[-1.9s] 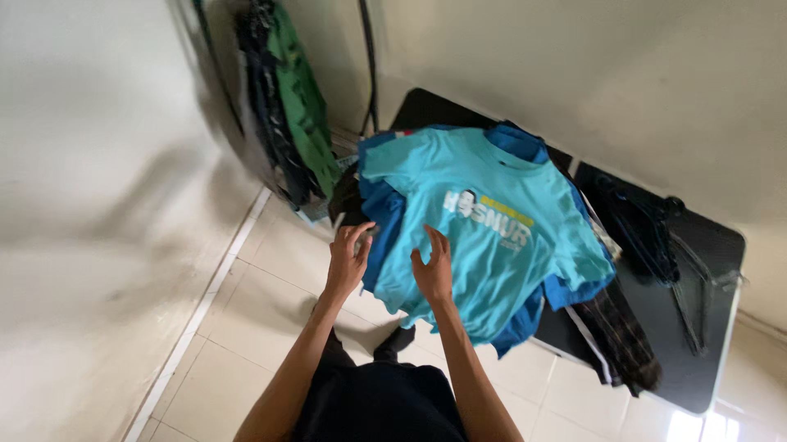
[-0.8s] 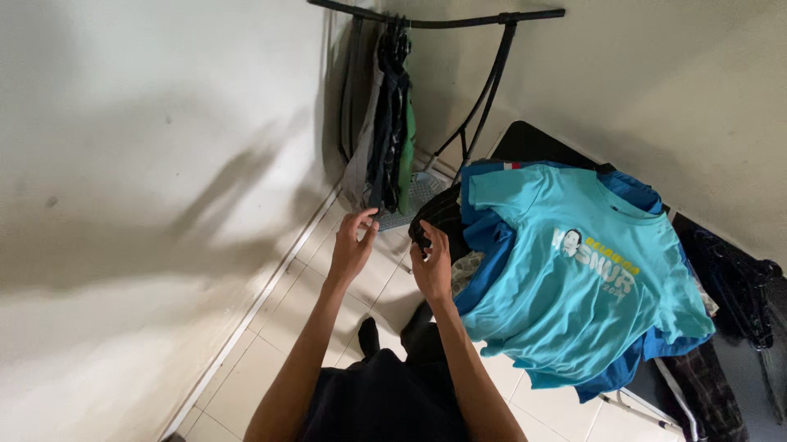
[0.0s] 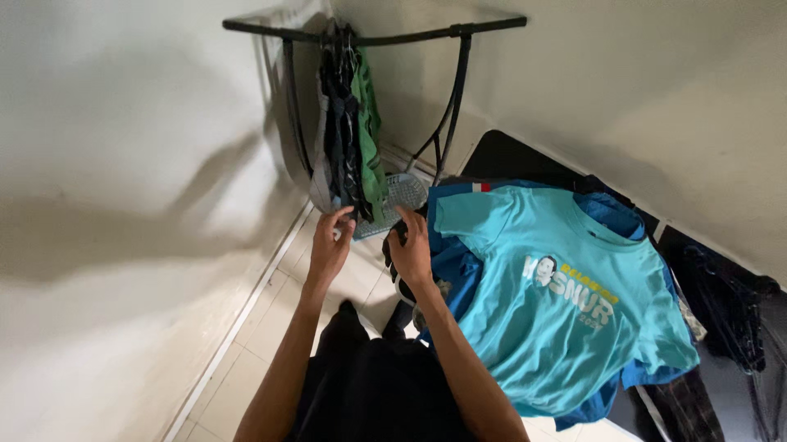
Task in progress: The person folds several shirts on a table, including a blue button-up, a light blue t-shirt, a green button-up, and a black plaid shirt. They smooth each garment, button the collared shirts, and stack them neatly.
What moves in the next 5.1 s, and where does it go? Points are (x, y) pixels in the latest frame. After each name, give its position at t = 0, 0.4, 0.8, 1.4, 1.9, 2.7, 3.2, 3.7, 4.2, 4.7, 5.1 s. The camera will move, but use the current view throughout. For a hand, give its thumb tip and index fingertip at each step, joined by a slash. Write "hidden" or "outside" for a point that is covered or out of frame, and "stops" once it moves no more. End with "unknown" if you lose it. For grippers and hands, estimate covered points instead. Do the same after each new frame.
green button-up shirt: (370, 135) (370, 135) (370, 135) (381, 174) (384, 161) (372, 213) (365, 223) (333, 233) (329, 248) (356, 293) (404, 354)
thin wire hanger: hidden hidden hidden (375, 108) (398, 95) hidden hidden (318, 201) (324, 219) (372, 275) (446, 349)
left hand: (354, 222)/(351, 209) (339, 186)/(338, 175) (331, 153)/(330, 141) (332, 146)/(332, 133) (359, 136)/(362, 125) (373, 181)/(390, 156) (342, 207)/(360, 182) (296, 227)/(292, 197) (269, 228)/(274, 218) (311, 265)/(316, 250) (374, 322)/(374, 316)
right hand: (393, 232)/(398, 208) (381, 197)/(383, 176) (360, 154)/(370, 138) (374, 149)/(380, 147) (390, 169)/(395, 168) (393, 237)/(394, 220) (399, 211)/(389, 182) (371, 219)/(373, 213) (363, 262)/(370, 256) (395, 331)/(404, 328) (457, 413)/(467, 420)

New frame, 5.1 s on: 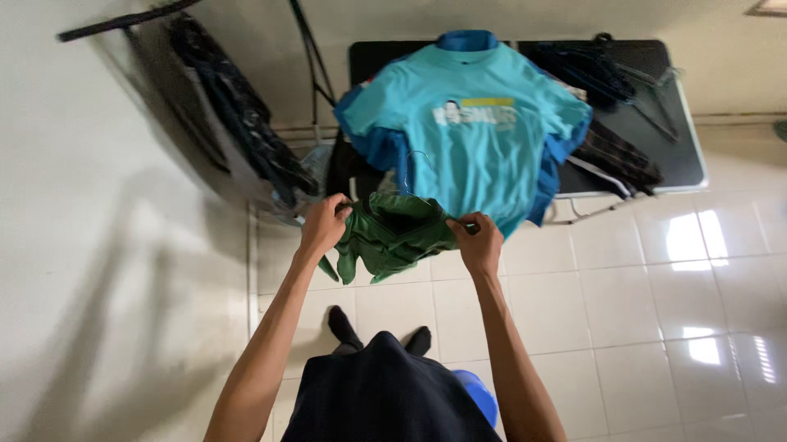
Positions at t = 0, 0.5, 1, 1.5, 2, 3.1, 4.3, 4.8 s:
green button-up shirt: (393, 233) (489, 265) (511, 223) (512, 126) (519, 85) (490, 104) (474, 103) (478, 100)
thin wire hanger: (413, 188) (468, 202) (476, 162) (477, 53) (488, 13) (451, 79) stops
left hand: (348, 212)/(346, 210) (439, 215)/(437, 213) (460, 173)/(457, 168) (468, 49)/(463, 47) outside (450, 40)/(449, 37) (455, 70)/(467, 51) (466, 64)/(468, 62)
right hand: (451, 223)/(462, 224) (547, 257)/(552, 249) (582, 209)/(585, 209) (602, 70)/(604, 69) (619, 7)/(624, 6) (558, 50)/(557, 48) (489, 75)/(489, 67) (475, 75)/(483, 67)

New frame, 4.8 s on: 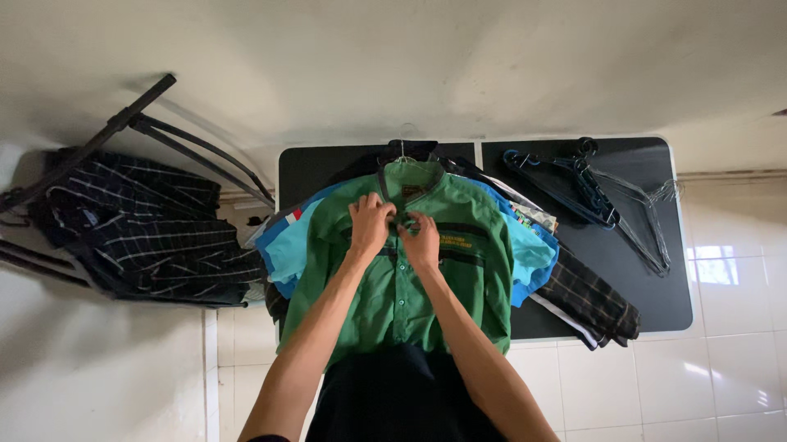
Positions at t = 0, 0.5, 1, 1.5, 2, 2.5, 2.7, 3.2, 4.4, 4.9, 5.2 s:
green button-up shirt: (401, 262) (401, 262) (395, 275) (395, 289) (397, 289) (399, 289) (399, 291) (400, 286) (397, 285) (398, 278) (399, 279)
left hand: (389, 217)/(391, 215) (395, 224)/(397, 213) (401, 237)/(398, 234) (399, 249)/(393, 250) (404, 251)/(399, 242) (403, 256)/(404, 255) (391, 246)/(398, 251) (403, 263)/(407, 253) (400, 256)/(398, 251) (404, 257)/(404, 250) (394, 250)/(393, 237)
right hand: (400, 228)/(411, 215) (414, 229)/(416, 229) (415, 238)/(414, 235) (413, 249)/(414, 248) (416, 247)/(413, 246) (416, 248)/(416, 247) (423, 246)/(421, 247) (438, 243)/(435, 244) (414, 252)/(410, 257) (416, 247)/(411, 248) (419, 242)/(416, 244)

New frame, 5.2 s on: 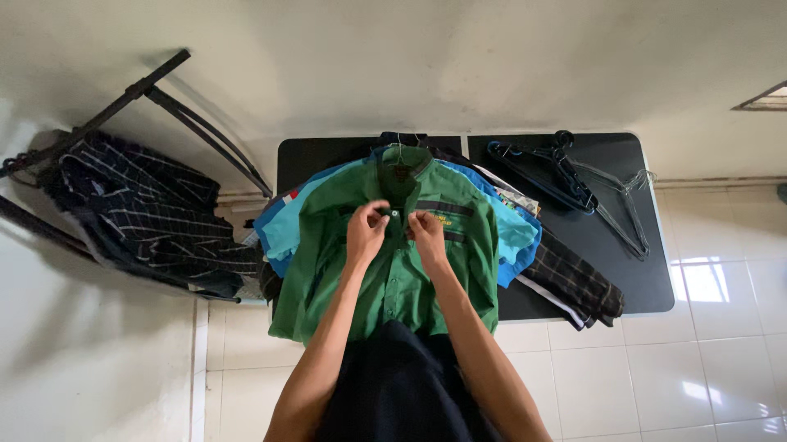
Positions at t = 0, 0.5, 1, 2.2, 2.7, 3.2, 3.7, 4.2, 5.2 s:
left hand: (388, 218)/(387, 206) (389, 245)/(395, 241) (392, 239)/(393, 239) (392, 240)/(393, 239) (391, 286)/(392, 277) (384, 283)/(388, 282) (385, 287)/(387, 287) (386, 286)/(389, 284) (377, 307)/(383, 296)
right hand: (412, 214)/(409, 217) (417, 207)/(414, 208) (406, 240)/(407, 239) (406, 241)/(401, 245) (418, 250)/(415, 251) (392, 295)/(399, 286) (395, 296)/(398, 296) (397, 289)/(397, 292) (409, 288)/(406, 291)

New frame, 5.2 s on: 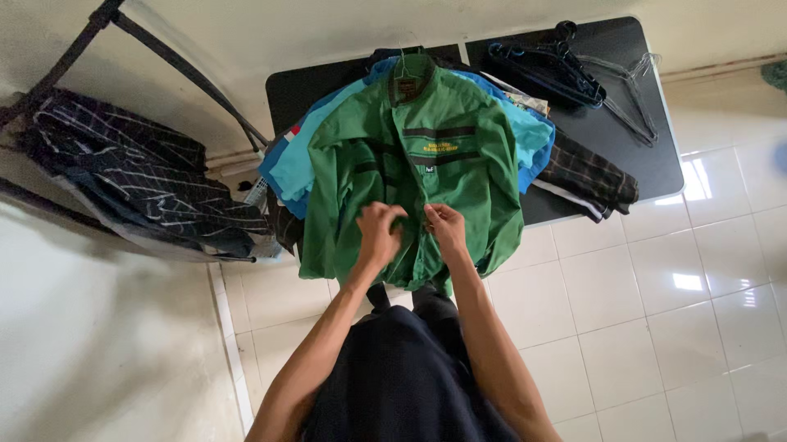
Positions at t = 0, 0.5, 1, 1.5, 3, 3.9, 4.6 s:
left hand: (399, 229)/(404, 216) (406, 234)/(407, 231) (402, 229)/(404, 228) (409, 227)/(408, 217) (408, 258)/(410, 255) (405, 253)/(407, 251) (402, 257)/(414, 258)
right hand: (428, 207)/(425, 211) (439, 216)/(441, 214) (417, 231)/(419, 229) (413, 224)/(413, 224) (443, 238)/(439, 232) (421, 253)/(419, 254) (417, 242)/(415, 243)

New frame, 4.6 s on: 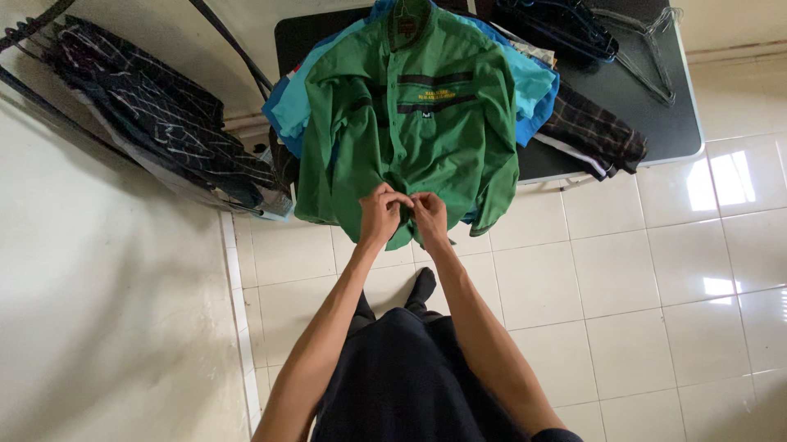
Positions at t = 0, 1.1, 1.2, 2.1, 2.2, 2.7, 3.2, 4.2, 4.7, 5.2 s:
left hand: (397, 204)/(408, 205) (413, 205)/(408, 198) (414, 207)/(410, 201) (411, 208)/(413, 201) (412, 208)/(415, 202) (403, 218)/(407, 211) (391, 149)/(395, 153) (368, 39)/(370, 35) (368, 51)/(363, 30) (344, 24)/(343, 26)
right hand: (415, 196)/(413, 198) (416, 205)/(423, 202) (419, 203)/(425, 202) (425, 206)/(424, 207) (427, 203)/(425, 205) (439, 200)/(440, 209) (433, 153)/(434, 153) (416, 35)/(412, 20) (408, 31)/(413, 12) outside

